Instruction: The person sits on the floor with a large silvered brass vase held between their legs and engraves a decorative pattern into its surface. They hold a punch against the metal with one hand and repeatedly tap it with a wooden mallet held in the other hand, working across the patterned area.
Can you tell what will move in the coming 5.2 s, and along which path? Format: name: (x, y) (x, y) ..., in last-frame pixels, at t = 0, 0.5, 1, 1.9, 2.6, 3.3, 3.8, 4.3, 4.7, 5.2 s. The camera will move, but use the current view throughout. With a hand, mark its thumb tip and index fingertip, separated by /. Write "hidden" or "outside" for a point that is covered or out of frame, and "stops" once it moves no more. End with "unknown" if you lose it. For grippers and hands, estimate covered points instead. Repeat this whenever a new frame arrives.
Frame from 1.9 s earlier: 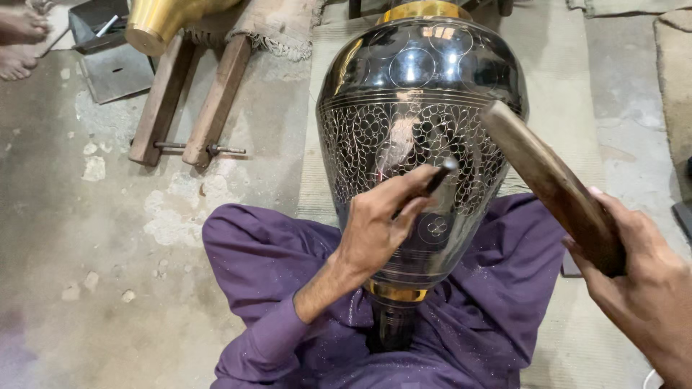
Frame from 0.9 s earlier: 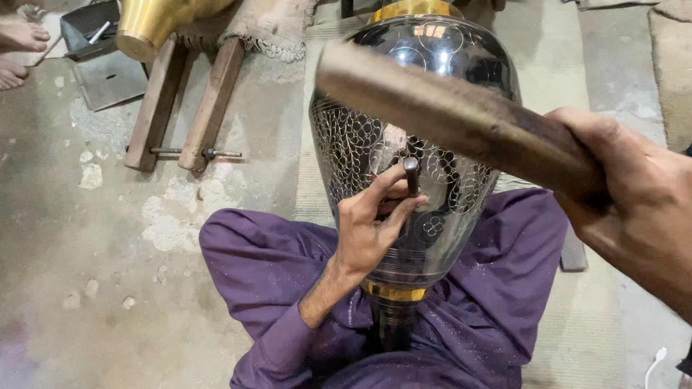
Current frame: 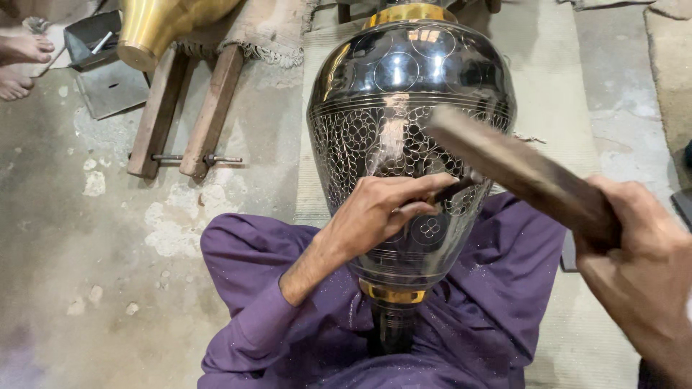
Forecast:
flat wooden mallet stick: (530, 178) (598, 208) (532, 241) (508, 257) (627, 242) (638, 261) (587, 165) (552, 147) (567, 119) (461, 166)
dark metal punch: (449, 191) (463, 210) (470, 227) (456, 235) (482, 217) (467, 202) (462, 193) (451, 184) (414, 190) (411, 196)
left hand: (434, 213)/(453, 176) (439, 224)/(476, 198) (429, 213)/(481, 212) (422, 216)/(470, 223) (453, 210)/(498, 205) (441, 216)/(476, 188) (444, 213)/(470, 172) (435, 207)/(450, 168) (425, 201)/(413, 168) (418, 203)/(400, 175)
right hand: (575, 227)/(588, 186) (548, 251)/(576, 241) (536, 270)/(559, 259) (520, 276)/(539, 269) (523, 273)/(535, 274) (539, 266)/(554, 266) (572, 237)/(598, 222) (587, 231)/(607, 195) (580, 208)/(618, 162) (576, 192)/(532, 133)

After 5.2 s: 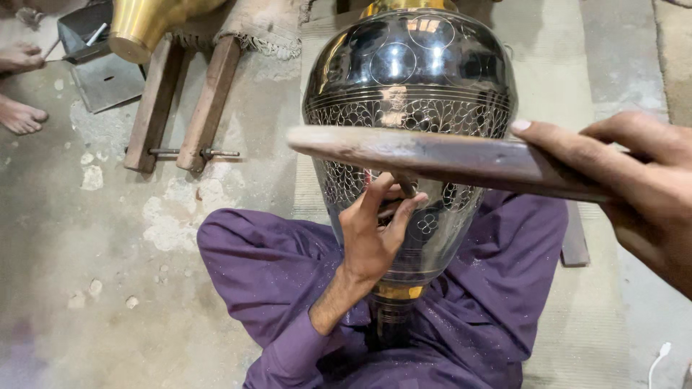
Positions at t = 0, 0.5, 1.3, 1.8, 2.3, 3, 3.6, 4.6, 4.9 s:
flat wooden mallet stick: (460, 160) (488, 145) (633, 168) (648, 234) (626, 258) (579, 211) (631, 267) (577, 121) (492, 161)
dark metal punch: (409, 190) (429, 180) (463, 199) (466, 204) (477, 218) (479, 193) (486, 217) (443, 176) (423, 185)
left hand: (417, 198)/(398, 170) (428, 198)/(426, 160) (443, 217)/(474, 182) (441, 221)/(478, 190) (444, 214)/(483, 204) (444, 211)/(479, 186) (453, 203)/(491, 202) (431, 196)/(437, 159) (425, 195)/(420, 167)
right hand: (577, 187)/(533, 126) (606, 200)/(576, 139) (558, 248)/(593, 224) (563, 258)/(591, 248) (540, 266)/(561, 261) (527, 277)/(553, 266) (534, 272)/(565, 259) (595, 204)/(597, 164) (602, 203)/(564, 133)

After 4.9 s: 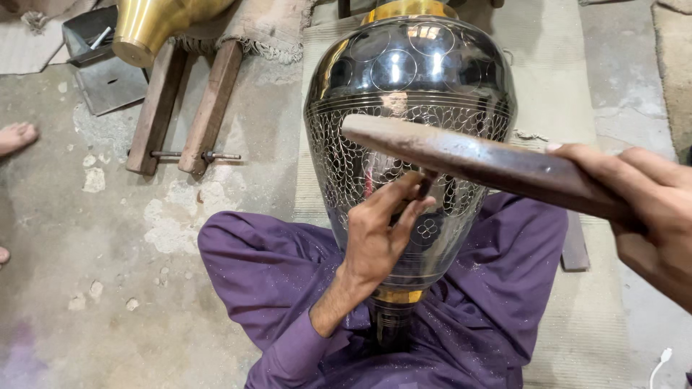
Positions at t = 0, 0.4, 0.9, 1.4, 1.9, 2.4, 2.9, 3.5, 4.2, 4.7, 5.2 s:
flat wooden mallet stick: (492, 165) (475, 141) (468, 175) (482, 164) (520, 165) (549, 186) (534, 197) (552, 205) (630, 255) (646, 237) (556, 98)
dark metal punch: (423, 189) (410, 192) (412, 197) (426, 188) (457, 184) (474, 197) (475, 204) (476, 202) (492, 210) (489, 192) (452, 173)
left hand: (425, 199)/(420, 172) (423, 203)/(405, 171) (420, 197)/(409, 178) (428, 188)/(427, 169) (447, 201)/(463, 163) (449, 215)/(480, 180) (447, 221)/(483, 190) (447, 216)/(488, 192) (457, 196)/(492, 193) (445, 188)/(495, 173) (439, 195)/(450, 158)
right hand: (602, 209)/(563, 139) (595, 193)/(577, 121) (581, 188)/(530, 130) (591, 193)/(563, 128) (580, 221)/(603, 183) (560, 240)/(588, 213) (546, 244)/(576, 220) (542, 261)/(565, 240) (540, 267)/(577, 253) (560, 245)/(601, 225) (612, 188)/(617, 154)

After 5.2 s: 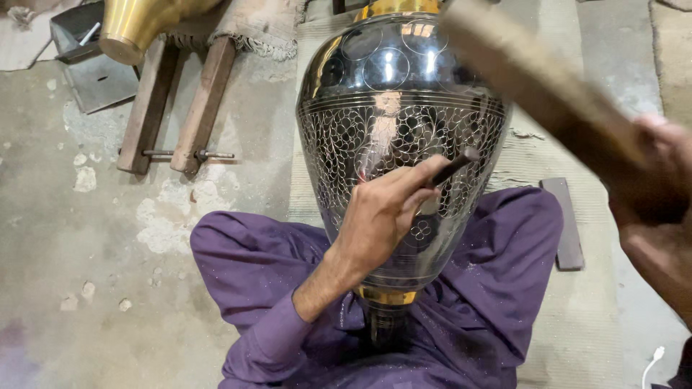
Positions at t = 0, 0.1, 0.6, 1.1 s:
flat wooden mallet stick: (551, 97) (614, 96) (452, 68) (446, 157)
dark metal punch: (447, 173) (437, 173) (413, 184) (403, 192)
left hand: (434, 195)/(444, 158) (429, 194)/(434, 158) (417, 196)/(409, 165) (418, 200)/(403, 182)
right hand: (607, 188)/(612, 154) (578, 184)/(579, 160) (587, 187)/(532, 125) (579, 173)/(535, 116)

